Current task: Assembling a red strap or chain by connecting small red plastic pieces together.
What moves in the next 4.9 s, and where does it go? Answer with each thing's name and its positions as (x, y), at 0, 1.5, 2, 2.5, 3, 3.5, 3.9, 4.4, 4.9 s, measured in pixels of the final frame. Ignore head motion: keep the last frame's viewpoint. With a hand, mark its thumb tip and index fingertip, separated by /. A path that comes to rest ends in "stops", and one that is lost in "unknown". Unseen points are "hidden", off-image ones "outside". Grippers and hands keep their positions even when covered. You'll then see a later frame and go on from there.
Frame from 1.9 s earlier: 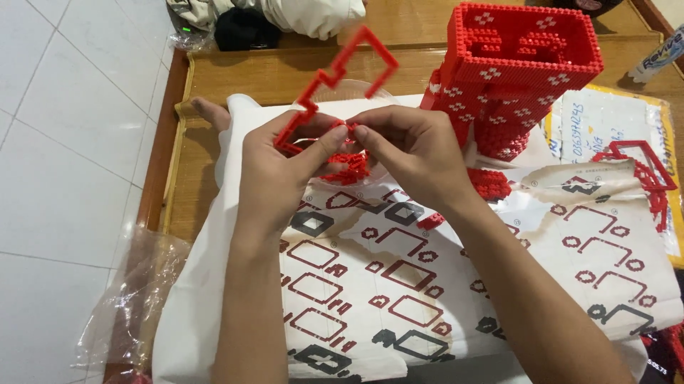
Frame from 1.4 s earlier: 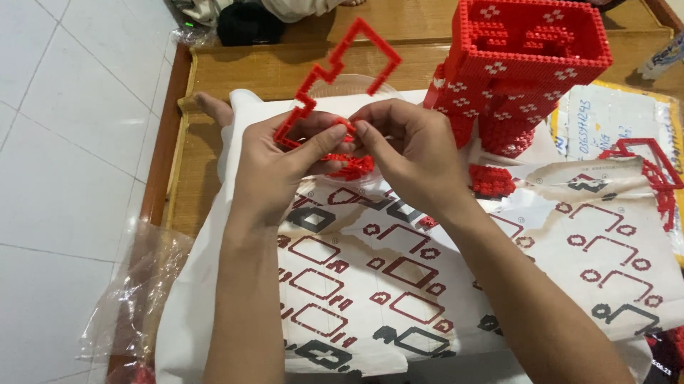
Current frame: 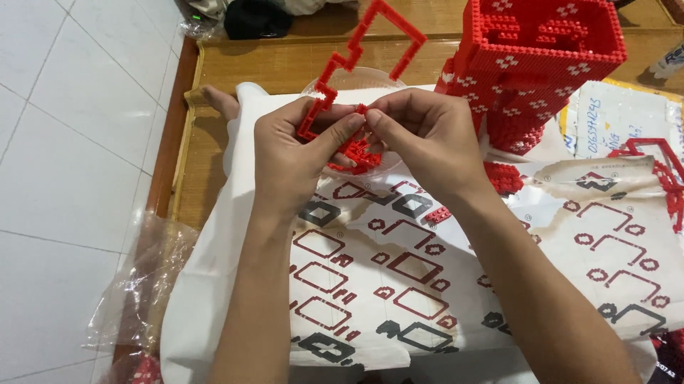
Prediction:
red brick outline frame: (342, 62) (274, 68) (283, 65) (284, 67) (283, 77) (276, 111) (287, 48) (238, 52) (241, 34)
clear plastic bowl of red and white bricks: (359, 139) (359, 139) (359, 139) (359, 139) (359, 139) (359, 139) (359, 139) (353, 121) (365, 207)
left hand: (360, 119)/(355, 109) (321, 87)/(317, 77) (324, 89)/(321, 80) (325, 90)/(320, 79) (324, 87)/(321, 80) (323, 92)/(316, 89) (327, 86)/(323, 77) (283, 77)/(277, 64) (289, 70)/(258, 45)
right hand: (366, 119)/(363, 115) (381, 110)/(381, 109) unknown

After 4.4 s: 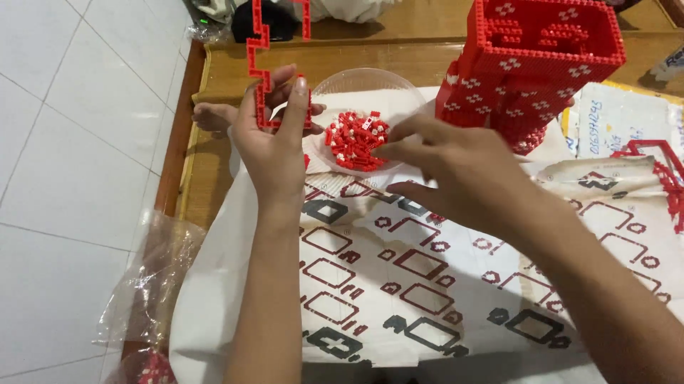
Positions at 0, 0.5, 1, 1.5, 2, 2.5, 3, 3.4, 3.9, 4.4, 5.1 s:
red brick outline frame: (259, 59) (263, 43) (379, 176) (403, 200) (375, 168) (405, 176) (363, 149) (372, 158) (429, 201) (340, 160) (337, 157)
clear plastic bowl of red and white bricks: (366, 124) (377, 204) (387, 221) stops
left hand: (300, 82)/(293, 70) (308, 76)/(278, 53) (362, 234)/(360, 200) (389, 265)/(375, 205) (367, 244)/(353, 195) (378, 248)/(365, 202) (350, 237)/(336, 213) (359, 239)/(356, 219) (381, 260)/(375, 240) (368, 234)/(366, 230) (368, 235)/(366, 213)
right hand: (394, 191)/(379, 158) (420, 250)/(417, 250) (419, 245)/(400, 222) (399, 253)/(387, 233) (399, 235)/(385, 209) (391, 241)/(387, 238) (387, 227)/(379, 217) (384, 243)/(374, 235) (391, 222)/(386, 217) (385, 247)/(375, 239) (384, 245)/(374, 232)

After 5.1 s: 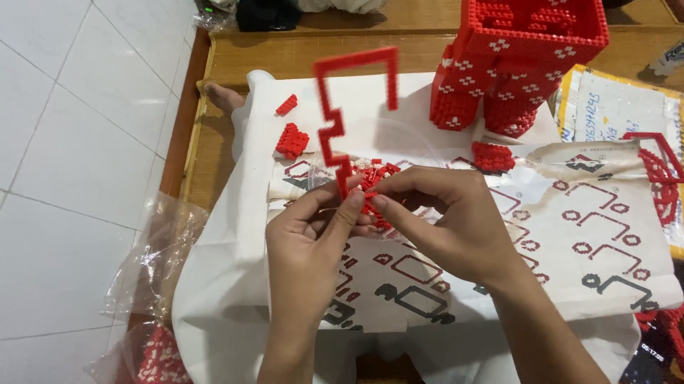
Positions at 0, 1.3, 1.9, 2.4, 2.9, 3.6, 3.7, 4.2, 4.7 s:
red brick outline frame: (331, 123) (364, 137) (376, 125) (293, 187) (292, 196) (294, 201) (291, 205) (300, 190) (319, 211)
left hand: (359, 195)/(358, 178) (364, 204)/(363, 210) (373, 192)/(372, 185) (369, 186)/(372, 182) (363, 202)/(365, 195) (363, 194)/(364, 189) (365, 200)/(364, 195) (359, 192)/(362, 185) (377, 222)/(376, 215)
right hand: (372, 204)/(365, 194) (376, 199)/(371, 191) (393, 174)/(383, 161) (388, 197)/(380, 177) (384, 191)/(381, 186) (378, 202)/(365, 196) (379, 196)/(371, 192) (381, 199)/(365, 178) (381, 187)/(375, 178)

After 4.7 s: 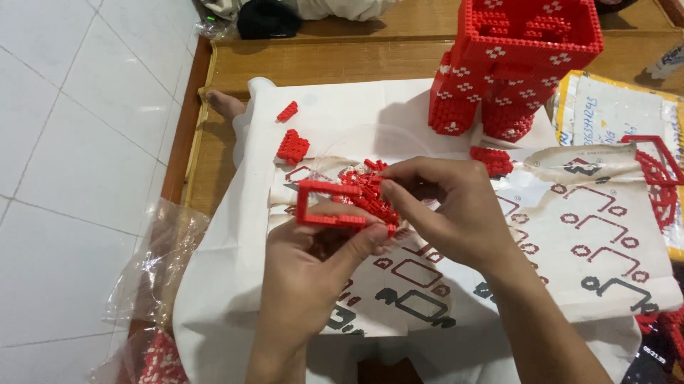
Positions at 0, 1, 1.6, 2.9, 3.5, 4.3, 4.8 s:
red brick outline frame: (321, 217) (312, 187) (305, 182) (295, 208) (301, 204) (346, 203) (359, 185)
left hand: (378, 227)/(376, 220) (362, 199)/(364, 213) (365, 203)/(363, 205) (338, 213)/(341, 207) (342, 217)/(336, 199) (361, 212)/(362, 210) (355, 204)/(378, 198)
right hand: (382, 192)/(376, 183) (374, 209)/(367, 206) (380, 189)/(373, 177) (355, 211)/(352, 207) (364, 211)/(360, 209) (380, 207)/(378, 209) (385, 200)/(383, 205)

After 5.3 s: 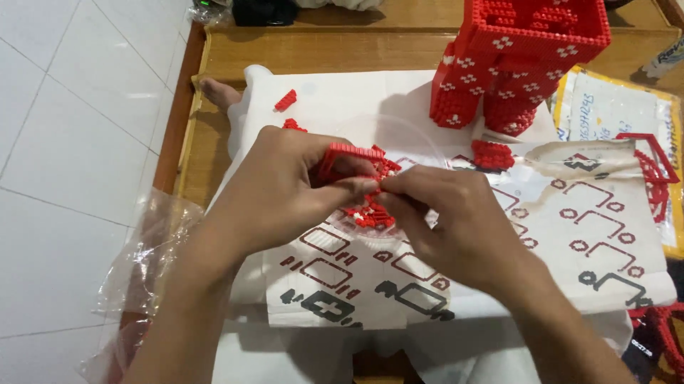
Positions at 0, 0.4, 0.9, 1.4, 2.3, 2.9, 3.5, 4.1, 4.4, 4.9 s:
red brick outline frame: (347, 158) (303, 141) (322, 178) (323, 183) (390, 213) (361, 168) (357, 166) (375, 184) (359, 181) (349, 180)
left hand: (371, 190)/(379, 179) (355, 164)/(356, 142) (370, 179)/(370, 165) (380, 180)/(375, 164) (406, 239)/(409, 229) (373, 192)/(370, 197) (362, 182)/(375, 183) (384, 205)/(392, 196) (366, 188)/(362, 178) (362, 187)/(362, 186)
right hand: (386, 199)/(381, 199) (401, 196)/(382, 179) (384, 187)/(371, 164) (394, 166)/(386, 147) (397, 176)/(393, 168) (386, 193)/(382, 187) (382, 193)/(369, 179) (396, 169)/(389, 159) (385, 193)/(372, 171) (377, 189)/(368, 183)

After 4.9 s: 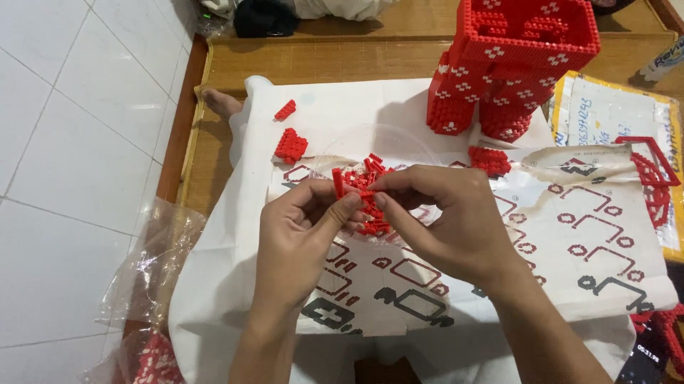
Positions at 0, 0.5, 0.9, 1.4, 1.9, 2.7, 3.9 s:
red brick outline frame: (346, 189) (342, 184) (343, 186) (346, 196) (348, 184) (350, 185) (360, 189)
left hand: (359, 195)/(359, 194) (341, 192)/(349, 195) (350, 196)/(350, 194) (366, 203)/(365, 197) (356, 193)/(368, 185) (352, 189)/(359, 182) (356, 195)/(359, 190)
right hand: (374, 197)/(365, 191) (375, 192)/(366, 186) (381, 200)/(372, 194) (379, 201)/(371, 193) (390, 187)/(377, 170) (377, 199)/(366, 182) (373, 197)/(362, 188)

